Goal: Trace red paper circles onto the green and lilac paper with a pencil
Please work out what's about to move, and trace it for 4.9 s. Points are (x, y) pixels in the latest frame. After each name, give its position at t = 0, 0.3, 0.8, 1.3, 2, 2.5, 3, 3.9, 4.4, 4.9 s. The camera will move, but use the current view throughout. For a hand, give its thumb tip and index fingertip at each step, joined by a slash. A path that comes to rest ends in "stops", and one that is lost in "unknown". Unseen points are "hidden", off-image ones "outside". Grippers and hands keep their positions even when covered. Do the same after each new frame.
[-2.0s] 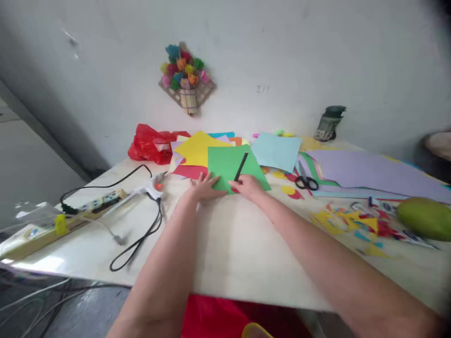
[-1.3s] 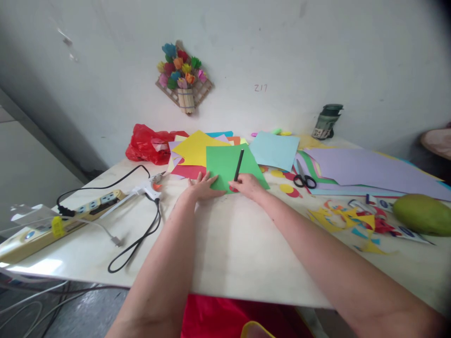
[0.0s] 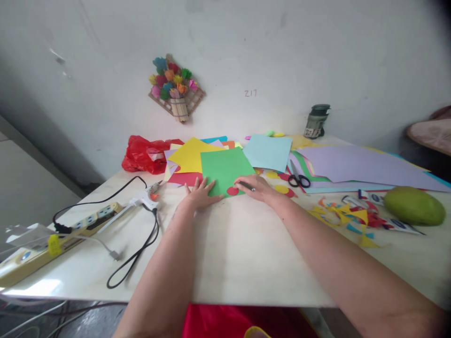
black pencil: (246, 186) (244, 194) (238, 196) (248, 177) (244, 183) (238, 186) (254, 165) (242, 172) (233, 172) (230, 170)
red paper circle: (233, 191) (228, 190) (219, 193) stops
left hand: (222, 196)/(215, 181) (224, 196)/(215, 181) (213, 187)/(213, 181) (221, 192)/(213, 180) unknown
right hand: (238, 185)/(235, 186) (235, 191)/(230, 192) (228, 195)/(221, 193) (237, 176)/(231, 178) (231, 182)/(228, 185) (228, 188)/(227, 192) (236, 168)/(234, 175) (226, 181)/(226, 182) (222, 182)/(224, 182) (219, 182)/(222, 182)

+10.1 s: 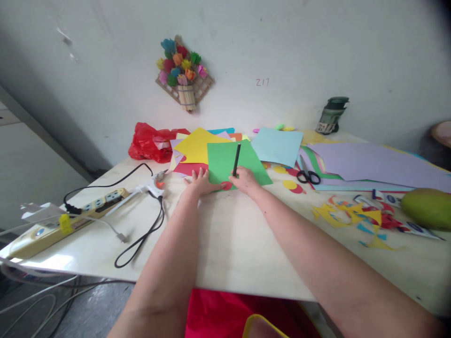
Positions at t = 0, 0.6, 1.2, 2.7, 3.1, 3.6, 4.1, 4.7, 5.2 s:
right hand: (230, 177)/(230, 177) (229, 178)/(230, 180) (225, 181)/(227, 181) (222, 183)/(224, 183) (220, 184)/(224, 184) (220, 184)/(224, 184) (220, 184)/(224, 184) (222, 179)/(224, 180) (219, 179)/(223, 180)

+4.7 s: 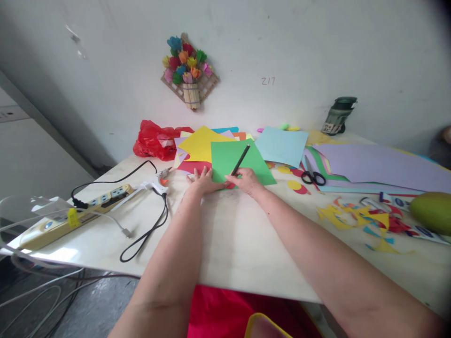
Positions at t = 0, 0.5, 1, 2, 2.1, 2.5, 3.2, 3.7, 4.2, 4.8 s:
black pencil: (240, 162) (237, 163) (233, 167) (231, 167) (231, 167) (231, 165) (231, 164) (234, 164) stops

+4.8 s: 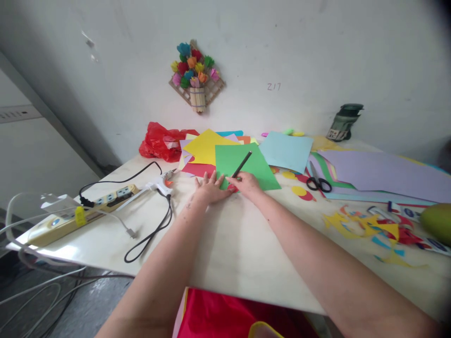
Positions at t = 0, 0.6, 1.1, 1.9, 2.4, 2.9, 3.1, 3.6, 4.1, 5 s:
red paper circle: (233, 189) (231, 189) (232, 189) (232, 188) (232, 188) (232, 188) (232, 188) (232, 188) (225, 181) (227, 179)
right hand: (227, 177)/(230, 180) (226, 180)/(229, 183) (226, 181)/(229, 183) (226, 180)/(229, 181) (228, 179)/(230, 180) (229, 178)/(231, 179) (229, 178)/(232, 179) (233, 174)/(234, 177) (235, 173)/(236, 177) (237, 176)/(239, 182)

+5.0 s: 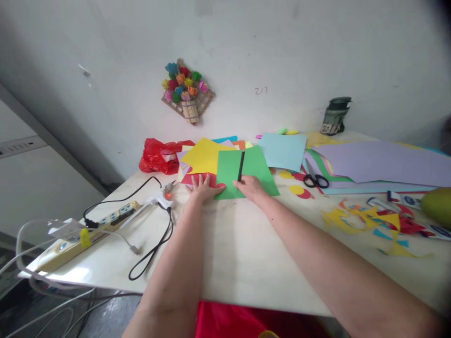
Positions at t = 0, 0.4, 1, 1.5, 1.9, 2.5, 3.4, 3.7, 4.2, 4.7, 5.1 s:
black pencil: (241, 168) (242, 167) (242, 167) (243, 167) (243, 167) (242, 170) (256, 160) (249, 167) (246, 167) (240, 168) (238, 170)
green paper sheet: (245, 171) (244, 171) (244, 171) (244, 171) (244, 172) (235, 175) stops
red paper circle: (221, 187) (220, 187) (222, 188) (222, 190) (222, 190) (222, 190) (227, 193) stops
left hand: (221, 188)/(208, 175) (218, 182)/(209, 174) (221, 183)/(213, 175) (215, 181)/(212, 174) (215, 177)/(211, 172) (223, 183)/(217, 174) (229, 188)/(218, 178) (225, 185)/(218, 177) (225, 192)/(218, 178) (225, 192)/(218, 178) (223, 189)/(217, 178)
right hand: (234, 182)/(237, 187) (235, 181)/(237, 187) (235, 181)/(237, 186) (235, 181)/(236, 186) (235, 181)/(236, 185) (235, 184)/(237, 186) (239, 167)/(237, 173) (232, 174)/(234, 180) (232, 176)/(233, 182) (228, 180)/(230, 185) (227, 181)/(230, 186)

